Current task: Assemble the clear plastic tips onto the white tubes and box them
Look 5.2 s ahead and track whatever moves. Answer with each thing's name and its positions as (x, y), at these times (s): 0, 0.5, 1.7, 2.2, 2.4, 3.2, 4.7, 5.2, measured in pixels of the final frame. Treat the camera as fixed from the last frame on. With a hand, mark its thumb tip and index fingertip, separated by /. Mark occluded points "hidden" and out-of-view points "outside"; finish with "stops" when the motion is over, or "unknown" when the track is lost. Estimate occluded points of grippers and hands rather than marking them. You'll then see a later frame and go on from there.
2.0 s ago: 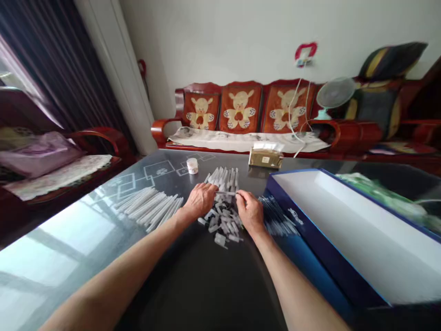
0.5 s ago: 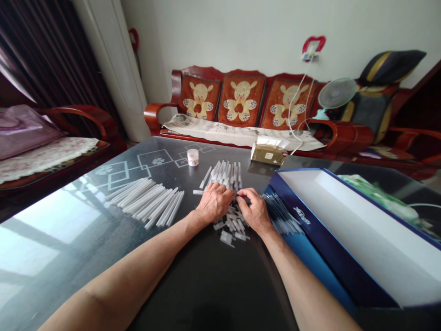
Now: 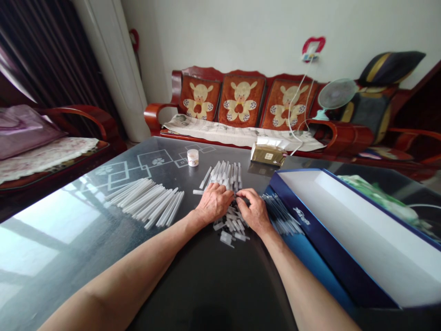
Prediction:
white plastic tube: (212, 192) (213, 192) (213, 192) (212, 192) (213, 192) (205, 191) (215, 195) (225, 190)
left hand: (234, 197)/(231, 197) (234, 197)/(231, 197) (234, 198)/(230, 198) (233, 198)/(230, 198) (233, 197)/(230, 197) (231, 193)/(228, 193) (229, 197)/(239, 187) (231, 194)/(235, 185)
right hand: (240, 198)/(237, 196) (239, 199)/(237, 195) (241, 195)/(237, 198) (240, 196)/(236, 198) (241, 198)/(238, 197) (254, 191)/(252, 189) (238, 194)/(237, 190) (241, 191)/(242, 189)

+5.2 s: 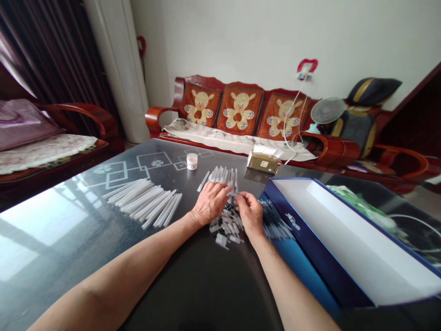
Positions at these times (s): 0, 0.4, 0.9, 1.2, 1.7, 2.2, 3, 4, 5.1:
white plastic tube: (222, 194) (218, 182) (226, 191) (223, 194) (223, 195) (223, 197) (224, 195) (219, 191) hidden
left hand: (228, 198)/(232, 189) (220, 179)/(222, 185) (227, 194)/(227, 190) (230, 197)/(227, 196) (229, 197)/(224, 200) (233, 198)/(226, 206) (234, 197)/(227, 200) (222, 191)/(221, 196) (143, 177)/(144, 177)
right hand: (237, 195)/(238, 194) (229, 201)/(230, 200) (242, 192)/(235, 195) (236, 191)/(235, 196) (236, 191)/(236, 193) (239, 193)/(237, 191) (240, 191)/(241, 191) (235, 204)/(232, 202) (234, 204)/(232, 205)

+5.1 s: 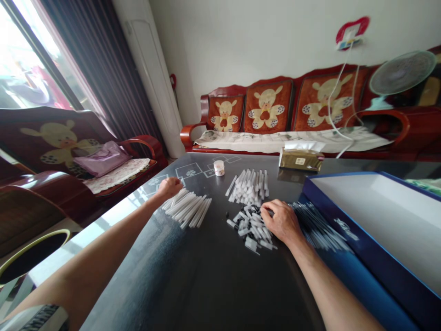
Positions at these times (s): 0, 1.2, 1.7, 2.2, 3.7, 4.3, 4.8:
white plastic tube: hidden hidden (229, 182) (244, 189) (238, 199) stops
left hand: (179, 186)/(180, 186) (216, 185)/(216, 185) (227, 188)/(228, 185) (234, 190)/(239, 187) (259, 205)/(257, 205) stops
right hand: (264, 207)/(261, 209) (264, 207)/(262, 210) (264, 208)/(262, 211) (273, 201)/(268, 194) (264, 205)/(265, 200) stops

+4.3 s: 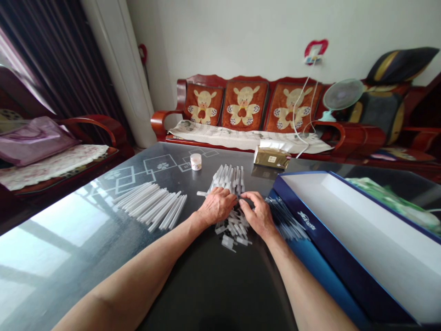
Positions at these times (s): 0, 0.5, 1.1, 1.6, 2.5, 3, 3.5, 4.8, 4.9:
white plastic tube: (216, 195) (217, 196) (217, 195) (217, 195) (215, 194) (207, 189) (205, 187) (227, 190) (228, 193)
left hand: (237, 202)/(233, 201) (236, 202)/(233, 201) (236, 202)/(233, 201) (236, 202)/(233, 202) (235, 202)/(233, 200) (231, 196)/(228, 196) (224, 193)/(230, 187) (231, 192)/(229, 191) (235, 195)/(232, 195)
right hand: (243, 200)/(241, 197) (241, 201)/(240, 198) (243, 200)/(239, 201) (242, 200)/(239, 201) (241, 202)/(240, 201) (246, 199)/(247, 188) (254, 201)/(250, 200) (246, 190)/(245, 191) (243, 190)/(243, 191)

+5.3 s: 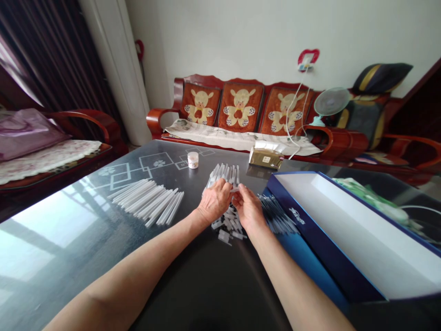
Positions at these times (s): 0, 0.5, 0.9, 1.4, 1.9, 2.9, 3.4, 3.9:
left hand: (233, 192)/(230, 192) (236, 192)/(231, 197) (238, 191)/(234, 198) (238, 193)/(235, 198) (223, 182)/(219, 190) (217, 180)/(216, 183) (150, 162)/(150, 156) unknown
right hand: (240, 184)/(241, 188) (240, 185)/(242, 183) (240, 184)/(239, 180) (245, 182)/(246, 183) (240, 199)/(235, 196) (237, 195)/(235, 197) stops

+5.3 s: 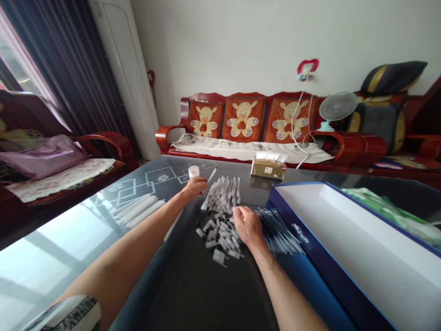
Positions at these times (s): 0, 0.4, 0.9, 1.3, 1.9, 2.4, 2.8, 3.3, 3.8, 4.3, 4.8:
white plastic tube: (209, 180) (219, 203) (222, 202) (212, 206) (209, 207) stops
left hand: (207, 188)/(209, 184) (203, 204)/(210, 203) (216, 206)/(219, 200) (230, 211)/(230, 208) (227, 211)/(226, 210) (227, 211)/(226, 209) (227, 211)/(226, 209) (227, 211)/(225, 209) stops
right hand: (236, 208)/(232, 212) (241, 205)/(237, 199) (241, 205)/(240, 207) (237, 206)/(235, 212) (233, 209)/(233, 207) (233, 211)/(233, 206) (234, 210)/(232, 209) (233, 210)/(232, 208) (234, 209)/(232, 207) (234, 208)/(233, 206) (234, 211)/(232, 211)

